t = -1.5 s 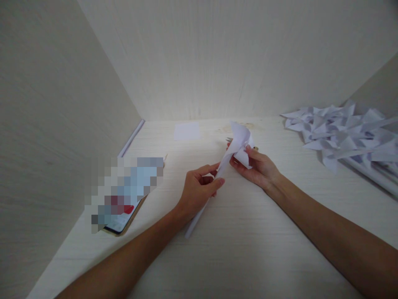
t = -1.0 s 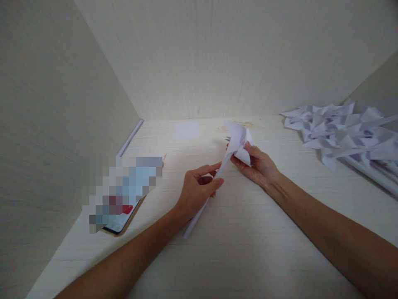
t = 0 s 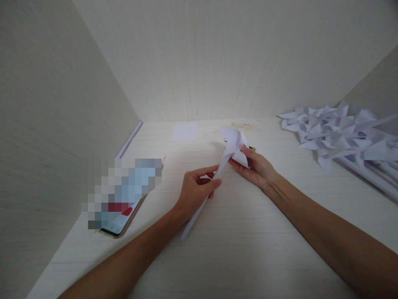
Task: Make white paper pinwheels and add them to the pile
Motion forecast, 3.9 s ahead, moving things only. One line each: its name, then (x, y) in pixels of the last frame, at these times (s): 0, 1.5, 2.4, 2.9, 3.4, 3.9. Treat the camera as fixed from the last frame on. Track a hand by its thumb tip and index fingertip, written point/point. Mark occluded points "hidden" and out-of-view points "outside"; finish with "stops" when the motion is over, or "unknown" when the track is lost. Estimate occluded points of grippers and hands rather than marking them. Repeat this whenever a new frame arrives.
left hand: (224, 181)/(222, 166) (225, 183)/(224, 169) (224, 184)/(226, 176) (225, 182)/(223, 173) (224, 180)/(221, 168) (220, 174)/(217, 164)
right hand: (236, 145)/(240, 145) (237, 145)/(238, 145) (233, 149)/(238, 147) (234, 145)/(237, 148) (239, 140)/(237, 143) (256, 130)/(236, 141)

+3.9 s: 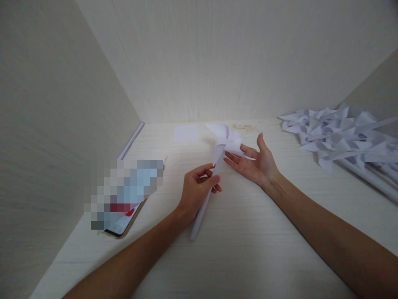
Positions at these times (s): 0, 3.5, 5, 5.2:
white paper pinwheel on a stick: (218, 160) outside hidden hidden
left hand: (222, 176)/(218, 165) (221, 172)/(217, 163) (187, 139)/(188, 140) (188, 137)/(190, 137)
right hand: (257, 132)/(237, 143) outside (231, 177)/(234, 182) (237, 181)/(239, 188)

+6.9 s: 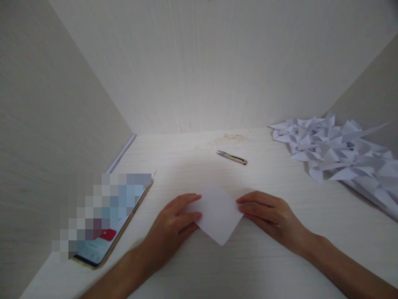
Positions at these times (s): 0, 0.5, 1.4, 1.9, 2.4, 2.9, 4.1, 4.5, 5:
white square paper sheet: (218, 213) (218, 206) (217, 218) (206, 247) (209, 230) (210, 241) (208, 258) (219, 217) (217, 215)
left hand: (197, 220)/(204, 219) (200, 209)/(199, 217) (197, 200)/(200, 200) (198, 199)/(202, 198) (197, 219)/(194, 196) (199, 232)/(198, 211) (209, 225)/(193, 185) (200, 238)/(205, 208) (204, 213)/(206, 215)
right hand: (245, 212)/(237, 213) (235, 207)/(240, 213) (227, 248)/(217, 222) outside/(207, 243) (221, 266)/(215, 227) (220, 267)/(215, 233) (238, 259)/(221, 241) (241, 217)/(237, 208) (234, 224)/(237, 227)

